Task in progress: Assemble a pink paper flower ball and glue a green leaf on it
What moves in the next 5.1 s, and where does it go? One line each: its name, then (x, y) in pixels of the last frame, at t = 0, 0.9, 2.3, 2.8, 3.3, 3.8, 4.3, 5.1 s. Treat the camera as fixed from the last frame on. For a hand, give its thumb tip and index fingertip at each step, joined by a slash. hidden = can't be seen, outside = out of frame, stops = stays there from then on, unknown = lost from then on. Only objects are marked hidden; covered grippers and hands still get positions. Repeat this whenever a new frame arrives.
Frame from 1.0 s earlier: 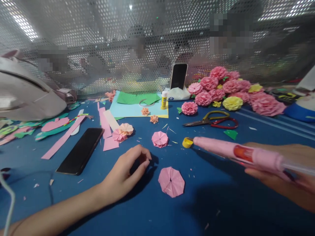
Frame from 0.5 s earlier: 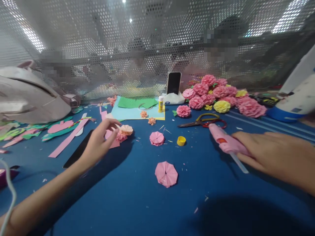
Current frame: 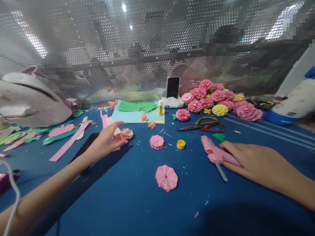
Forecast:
pink folded paper flower: (157, 142) (159, 145) (166, 172) stops
left hand: (127, 139)/(125, 124) (155, 151)/(160, 134) (157, 168)/(166, 172) (157, 169)/(165, 174) (157, 171)/(166, 177) (157, 172)/(166, 177) (158, 176)/(166, 180) (159, 171)/(162, 159)
right hand: (219, 157)/(224, 155) (195, 152)/(187, 146) (180, 172)/(176, 173) (180, 173)/(175, 174) (181, 173)/(176, 176) (182, 174)/(178, 177) (181, 175)/(176, 178) (180, 174)/(177, 181)

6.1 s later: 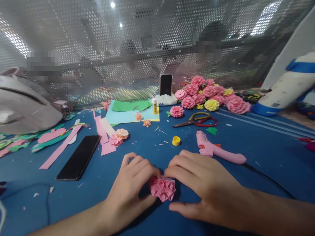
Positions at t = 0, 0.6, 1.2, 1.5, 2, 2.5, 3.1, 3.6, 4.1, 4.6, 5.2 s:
pink folded paper flower: (163, 188) (158, 184) (157, 182) (157, 183) (157, 183) (152, 176) (155, 179) (157, 178) (158, 178) stops
left hand: (156, 183)/(159, 183) (154, 180)/(158, 178) (153, 180)/(156, 173) (151, 181)/(157, 174) (155, 181)/(158, 175) (149, 177)/(152, 160) (151, 179)/(155, 162) (152, 180)/(153, 160) (157, 180)/(158, 160) (155, 178)/(162, 162) (154, 181)/(161, 160)
right hand: (168, 205)/(168, 182) (162, 190)/(163, 180) (160, 192)/(159, 178) (159, 192)/(160, 180) (159, 190)/(162, 180) (164, 176)/(161, 173) (165, 174)/(167, 179) (167, 173)/(168, 177) (164, 178)/(164, 177) (165, 175)/(166, 179) (169, 172)/(167, 180)

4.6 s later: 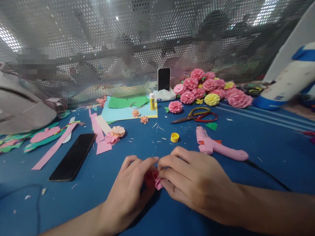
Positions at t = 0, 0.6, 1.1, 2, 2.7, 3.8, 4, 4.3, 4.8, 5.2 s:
left hand: (152, 178)/(158, 161) (150, 181)/(157, 159) (149, 181)/(157, 161) (150, 177)/(156, 161) (149, 178)/(151, 150) (149, 176)/(158, 158) (149, 176)/(157, 158) (150, 175)/(159, 159) (148, 176)/(156, 156) (147, 175)/(150, 150)
right hand: (162, 174)/(163, 178) (166, 172)/(164, 181) (163, 177)/(163, 181) (162, 171)/(164, 176) (166, 167)/(167, 176) (163, 169)/(167, 177) (162, 170)/(165, 176) (163, 170)/(162, 177) (164, 168)/(163, 175) (163, 167)/(163, 172)

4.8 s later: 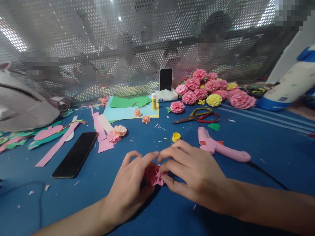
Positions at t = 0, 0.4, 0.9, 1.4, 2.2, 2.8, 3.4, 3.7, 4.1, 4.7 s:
left hand: (149, 175)/(158, 155) (149, 173)/(152, 149) (149, 173)/(157, 154) (150, 175)/(157, 153) (151, 175)/(158, 155) (154, 175)/(161, 155) (148, 175)/(155, 152) (149, 175)/(156, 153) (150, 176)/(155, 152) (151, 177)/(158, 151)
right hand: (165, 167)/(165, 173) (165, 166)/(164, 170) (162, 172)/(162, 175) (164, 167)/(167, 175) (162, 173)/(160, 174) (167, 175)/(161, 176) (161, 170)/(161, 169) (165, 168)/(166, 175) (162, 174)/(163, 174) (161, 174)/(165, 176)

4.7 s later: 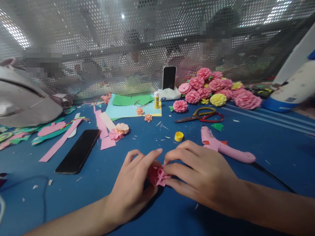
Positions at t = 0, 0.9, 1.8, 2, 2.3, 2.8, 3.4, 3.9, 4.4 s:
pink folded paper flower: (157, 176) (158, 174) (157, 173) (157, 174) (157, 174) (155, 174) (156, 168) (157, 167) (156, 165)
left hand: (153, 175)/(162, 150) (152, 174)/(162, 149) (150, 175)/(154, 146) (150, 175)/(153, 148) (150, 175)/(153, 148) (149, 173)/(159, 148) (149, 173)/(150, 142) (148, 171)/(149, 141) (150, 170)/(147, 141)
right hand: (164, 173)/(168, 175) (168, 167)/(168, 172) (168, 167)/(169, 173) (172, 167)/(171, 173) (169, 170)/(168, 174) (166, 170)/(164, 172) (170, 165)/(173, 170) (170, 164)/(168, 166) (170, 159)/(171, 165)

